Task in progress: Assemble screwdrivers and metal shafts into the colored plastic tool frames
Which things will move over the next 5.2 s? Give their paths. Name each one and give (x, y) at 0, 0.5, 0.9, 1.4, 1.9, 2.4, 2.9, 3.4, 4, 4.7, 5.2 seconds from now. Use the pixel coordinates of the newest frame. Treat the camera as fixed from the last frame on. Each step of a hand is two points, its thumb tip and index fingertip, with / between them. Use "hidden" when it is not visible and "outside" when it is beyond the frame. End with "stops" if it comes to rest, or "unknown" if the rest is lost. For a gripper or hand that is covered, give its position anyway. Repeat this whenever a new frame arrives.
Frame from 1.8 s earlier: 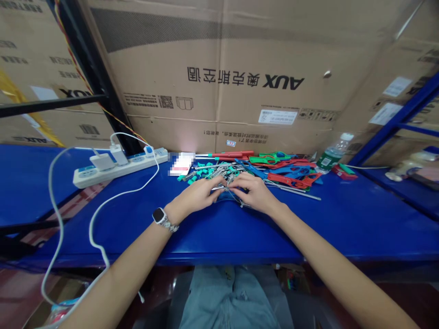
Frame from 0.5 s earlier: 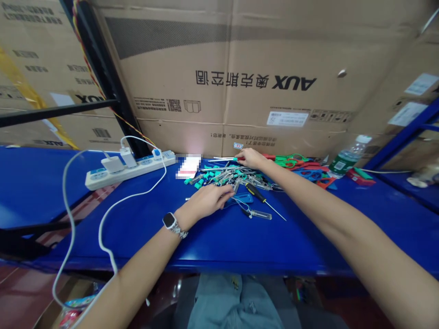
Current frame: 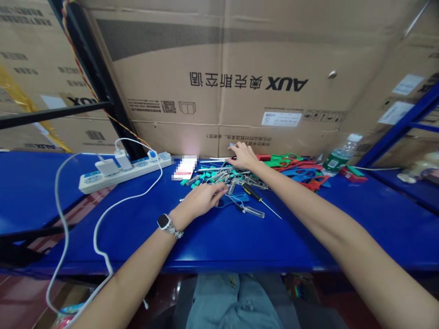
blue plastic tool frame: (234, 198) (228, 198) (227, 199) (226, 199) (227, 200) (229, 200) (228, 202) (227, 200) (225, 201) (230, 205) (232, 206)
long metal shaft: (200, 195) (201, 195) (207, 193) (214, 191) (214, 191) (214, 193) (201, 191) (214, 190) (214, 191) (216, 196) (210, 194)
left hand: (226, 191)/(224, 197) (226, 185)/(223, 192) (223, 188)/(225, 191) (217, 194)/(225, 187) (218, 195)/(226, 190) (220, 198)/(223, 195) (226, 187)/(216, 200) (221, 191)/(224, 194) (224, 190)/(225, 194) (227, 199)/(223, 199) (227, 194)/(223, 195)
right hand: (227, 160)/(228, 150) (230, 189)/(229, 190) (230, 188)/(229, 192) (234, 189)/(229, 190) (235, 189)/(229, 190) (231, 193)/(226, 194) (228, 195)/(225, 198) (228, 194)/(227, 195) (228, 196)/(228, 198) (226, 199)/(228, 204) (226, 199)/(227, 200)

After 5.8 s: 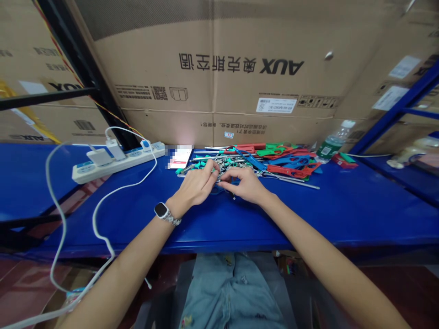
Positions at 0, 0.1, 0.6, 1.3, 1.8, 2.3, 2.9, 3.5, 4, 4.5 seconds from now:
left hand: (217, 171)/(217, 173) (217, 171)/(218, 173) (222, 178)/(220, 174) (218, 179)/(221, 174) (217, 173)/(220, 173) (220, 181)/(223, 172) (216, 178)/(219, 174) (215, 170)/(217, 170) (212, 167)/(213, 169) (211, 169)/(215, 172)
right hand: (219, 184)/(220, 185) (219, 184)/(222, 186) (221, 184)/(223, 187) (221, 186)/(221, 187) (218, 184)/(221, 185) (222, 185)/(220, 185) (244, 193)/(236, 183) (237, 188)/(234, 186) (232, 181)/(231, 175) (229, 184)/(230, 184)

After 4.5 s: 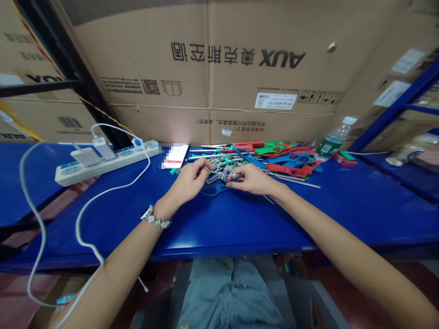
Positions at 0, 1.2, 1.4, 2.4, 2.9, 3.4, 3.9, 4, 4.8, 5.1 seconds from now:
left hand: (207, 168)/(212, 172) (210, 184)/(211, 179) (215, 188)/(211, 181) (216, 189)/(214, 189) (216, 189)/(214, 191) (213, 190)/(213, 193) (215, 191)/(215, 192) (214, 190)/(214, 192) (216, 192)/(215, 193) (214, 199)/(216, 197)

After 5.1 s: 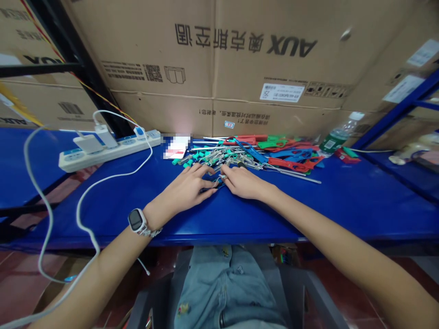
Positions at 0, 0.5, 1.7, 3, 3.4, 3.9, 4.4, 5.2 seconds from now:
left hand: (215, 190)/(217, 189) (218, 187)/(216, 186) (220, 184)/(218, 182) (223, 185)/(220, 175) (223, 184)/(221, 178) (222, 184)/(219, 177) (222, 183)/(224, 182) (222, 182)/(223, 183)
right hand: (223, 178)/(222, 177) (227, 180)/(227, 177) (230, 178)/(229, 181) (232, 180)/(230, 180) (233, 181)/(227, 179) (232, 184)/(226, 177) stops

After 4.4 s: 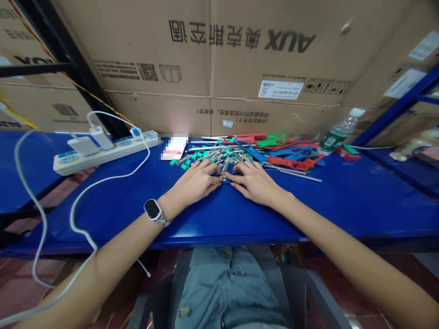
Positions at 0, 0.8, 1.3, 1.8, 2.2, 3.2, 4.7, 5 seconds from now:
blue plastic tool frame: (225, 180) (227, 180) (218, 179) (211, 179) (210, 179) (206, 180) stops
long metal shaft: hidden hidden (181, 204) (188, 184) stops
left hand: (221, 184)/(223, 182) (221, 182)/(222, 183) (198, 196)/(186, 191) (188, 185)/(188, 186) (184, 180)/(188, 182) (192, 180)/(197, 182) stops
right hand: (232, 183)/(224, 176) (233, 185)/(226, 179) (228, 179)/(227, 176) (202, 187)/(202, 179) (203, 186)/(202, 180) (203, 186)/(196, 182) stops

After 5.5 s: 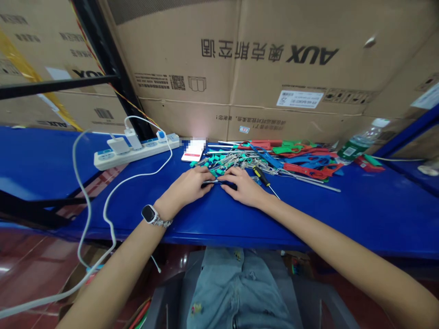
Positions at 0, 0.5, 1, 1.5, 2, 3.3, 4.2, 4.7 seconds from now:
small green plastic cap: hidden hidden hidden hidden hidden (210, 159) (234, 162) (234, 167)
left hand: (211, 184)/(216, 182) (216, 168)/(217, 170) (229, 164)/(229, 166) (227, 165)/(227, 167) (229, 166)/(228, 169) (202, 160)/(203, 161) (236, 167)/(235, 163) (241, 174)/(231, 179)
right hand: (222, 186)/(214, 182) (237, 167)/(231, 169) (245, 168)/(241, 169) (248, 167)/(245, 168) (250, 169)/(249, 172) (213, 160)/(209, 158) (233, 163)/(236, 168) (236, 164)/(235, 166)

